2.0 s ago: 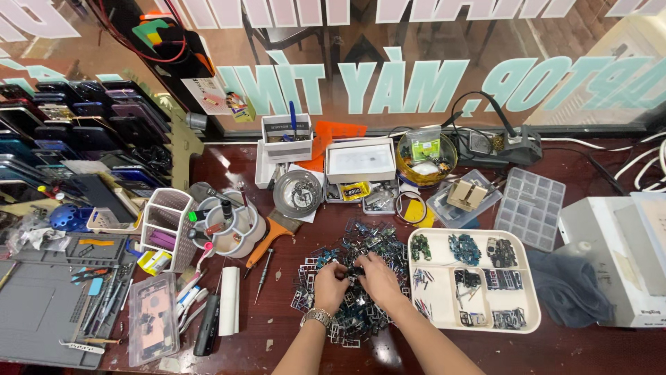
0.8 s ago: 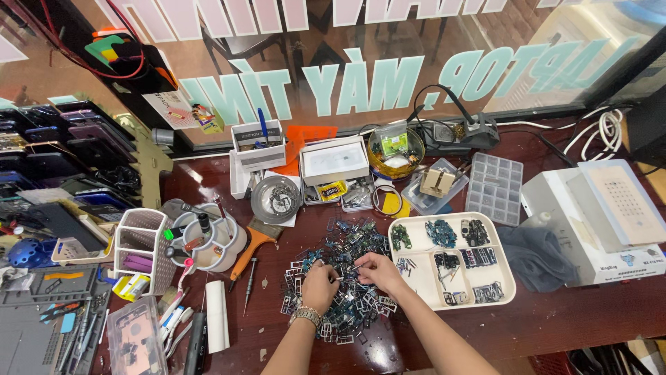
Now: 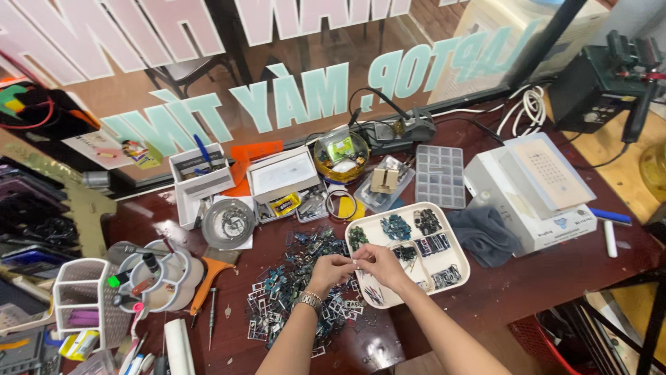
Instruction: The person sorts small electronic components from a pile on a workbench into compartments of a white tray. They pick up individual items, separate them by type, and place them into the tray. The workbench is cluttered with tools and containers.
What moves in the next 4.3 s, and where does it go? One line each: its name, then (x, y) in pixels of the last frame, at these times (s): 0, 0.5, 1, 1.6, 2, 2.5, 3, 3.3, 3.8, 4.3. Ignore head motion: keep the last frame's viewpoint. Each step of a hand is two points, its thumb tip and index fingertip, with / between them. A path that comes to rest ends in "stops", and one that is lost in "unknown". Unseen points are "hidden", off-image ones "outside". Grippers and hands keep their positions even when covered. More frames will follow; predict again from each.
silver SIM tray: (353, 261) (407, 270) (402, 272) hidden hidden hidden hidden hidden hidden hidden
small dark green component: hidden hidden hidden hidden hidden (322, 261) (366, 241) hidden hidden hidden
left hand: (355, 266)/(354, 265) (402, 275)/(405, 273) (397, 274)/(399, 277) (303, 285)/(301, 282) (298, 291)/(291, 288) (321, 261)/(318, 261) (353, 255)/(354, 253) (341, 252)/(341, 250) (291, 274)/(289, 272) (293, 277)/(292, 275)
right hand: (356, 264)/(354, 259) (419, 277)/(416, 274) (409, 271)/(409, 267) (337, 276)/(336, 272) (324, 283)/(324, 279) (328, 266)/(328, 261) (367, 248)/(372, 239) (350, 243)/(354, 235) (318, 271)/(315, 257) (317, 271)/(313, 258)

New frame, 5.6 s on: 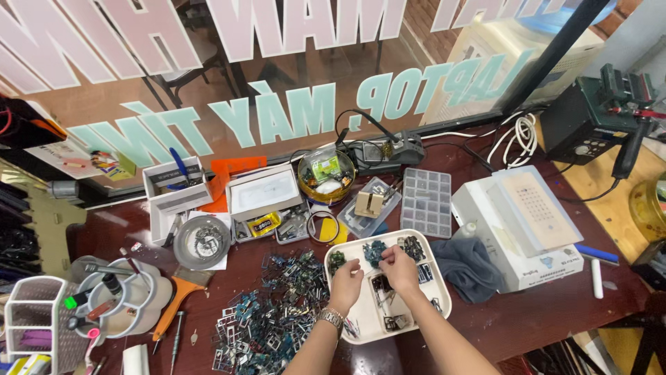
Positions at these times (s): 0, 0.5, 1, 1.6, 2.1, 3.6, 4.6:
small teal component: (380, 258) (364, 256) hidden hidden hidden hidden hidden
dark SIM tray: hidden hidden hidden hidden hidden (325, 286) (304, 281)
left hand: (361, 269)/(358, 258) (363, 264)/(363, 258) (299, 279)/(296, 274) (272, 315)/(267, 297) (270, 311)/(268, 303) (282, 281)/(276, 276) (298, 281)/(303, 276)
right hand: (381, 263)/(385, 256) (365, 258)/(371, 253) (311, 282)/(311, 272) (285, 307)/(281, 298) (289, 301)/(288, 294) (329, 287)/(327, 286) (309, 285)/(309, 281)

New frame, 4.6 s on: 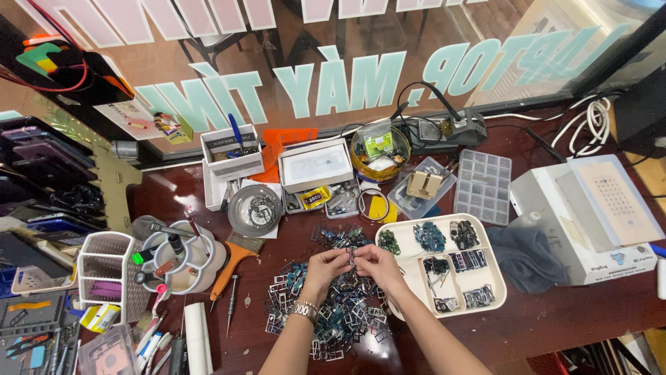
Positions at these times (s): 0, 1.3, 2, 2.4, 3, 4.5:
dark SIM tray: (351, 255) (471, 253) hidden hidden hidden hidden
left hand: (346, 255)/(350, 250) (457, 262)/(466, 253) (413, 260)/(416, 250) (319, 279)/(312, 271) (301, 284)/(297, 278) (385, 267)/(386, 264)
right hand: (356, 260)/(355, 256) (478, 253)/(478, 253) (425, 252)/(427, 249) (358, 275)/(357, 268) (316, 297)/(315, 276) (391, 268)/(393, 264)

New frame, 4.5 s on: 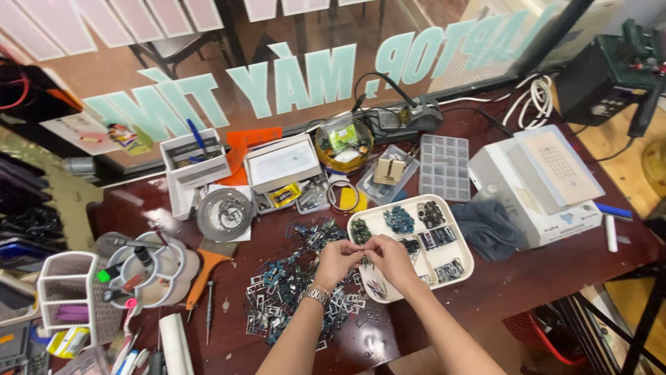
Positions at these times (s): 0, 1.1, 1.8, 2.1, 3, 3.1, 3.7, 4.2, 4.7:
thin dark component: (362, 250) (412, 248) hidden hidden hidden hidden hidden hidden hidden
bunch of blue components: hidden hidden hidden hidden (310, 276) (312, 276) (309, 262) (312, 258) (310, 253)
left hand: (362, 254)/(362, 251) (407, 249)/(405, 248) (385, 249)/(387, 251) (320, 261)/(319, 259) (287, 284)/(276, 278) (286, 282)/(277, 279) (309, 268)/(306, 261) (305, 261)/(308, 258) (308, 263)/(311, 259)
right hand: (367, 253)/(368, 249) (419, 251)/(416, 247) (398, 246)/(398, 243) (344, 263)/(344, 260) (314, 279)/(315, 277) (316, 279)/(316, 277) (316, 260)/(316, 260) (321, 254)/(318, 250) (316, 257)/(313, 251)

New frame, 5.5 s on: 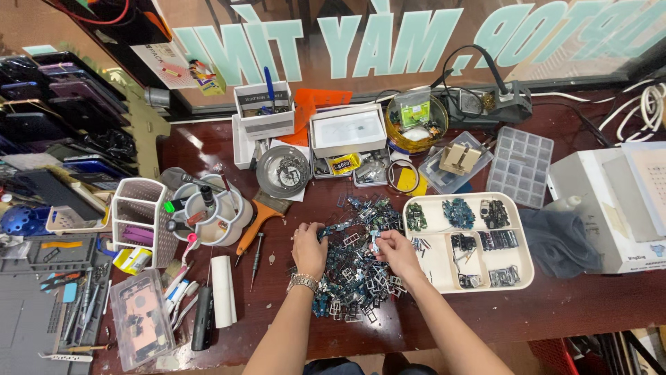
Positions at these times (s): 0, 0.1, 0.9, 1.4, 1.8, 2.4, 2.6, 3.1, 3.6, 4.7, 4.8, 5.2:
bunch of blue components: (375, 243) (373, 240) (366, 229) (417, 225) (455, 217) hidden hidden hidden hidden hidden hidden hidden
left hand: (325, 239)/(320, 228) (323, 238)/(318, 230) (357, 227)/(357, 219) (414, 222)/(413, 217) (445, 223)/(444, 216) (407, 218)/(408, 216) (359, 227)/(357, 224) (347, 245)/(343, 238) (356, 250)/(347, 238) (354, 234)/(356, 229) (356, 232)/(358, 228) (357, 239)/(356, 237)
right hand: (379, 240)/(377, 239) (376, 239)/(373, 240) (373, 230)/(370, 227) (420, 230)/(419, 224) (463, 224)/(468, 217) (425, 223)/(426, 218) (402, 228)/(401, 225) (375, 245)/(374, 241) (372, 242)/(369, 239) (375, 237)/(372, 235) (375, 236)/(372, 234) (376, 239)/(377, 235)

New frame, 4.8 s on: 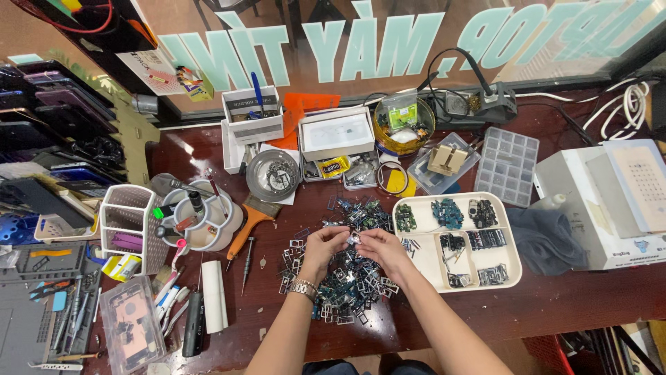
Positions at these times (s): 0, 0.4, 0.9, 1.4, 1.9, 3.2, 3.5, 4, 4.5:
small dark blue component: hidden hidden hidden (357, 213) (382, 215) (436, 215) hidden hidden hidden
left hand: (346, 234)/(348, 230) (346, 241)/(345, 239) (349, 210)/(343, 199) (347, 206)/(346, 206) (381, 216)/(380, 214) (431, 218)/(428, 214) (362, 229)/(360, 227) (321, 265)/(313, 251) (333, 262)/(330, 252)
right hand: (365, 237)/(361, 235) (365, 241)/(367, 236) (366, 236)/(367, 233) (364, 218)/(364, 217) (383, 224)/(383, 219) (442, 220)/(446, 219) (400, 229)/(402, 227) (350, 258)/(351, 243) (355, 257)/(353, 239)

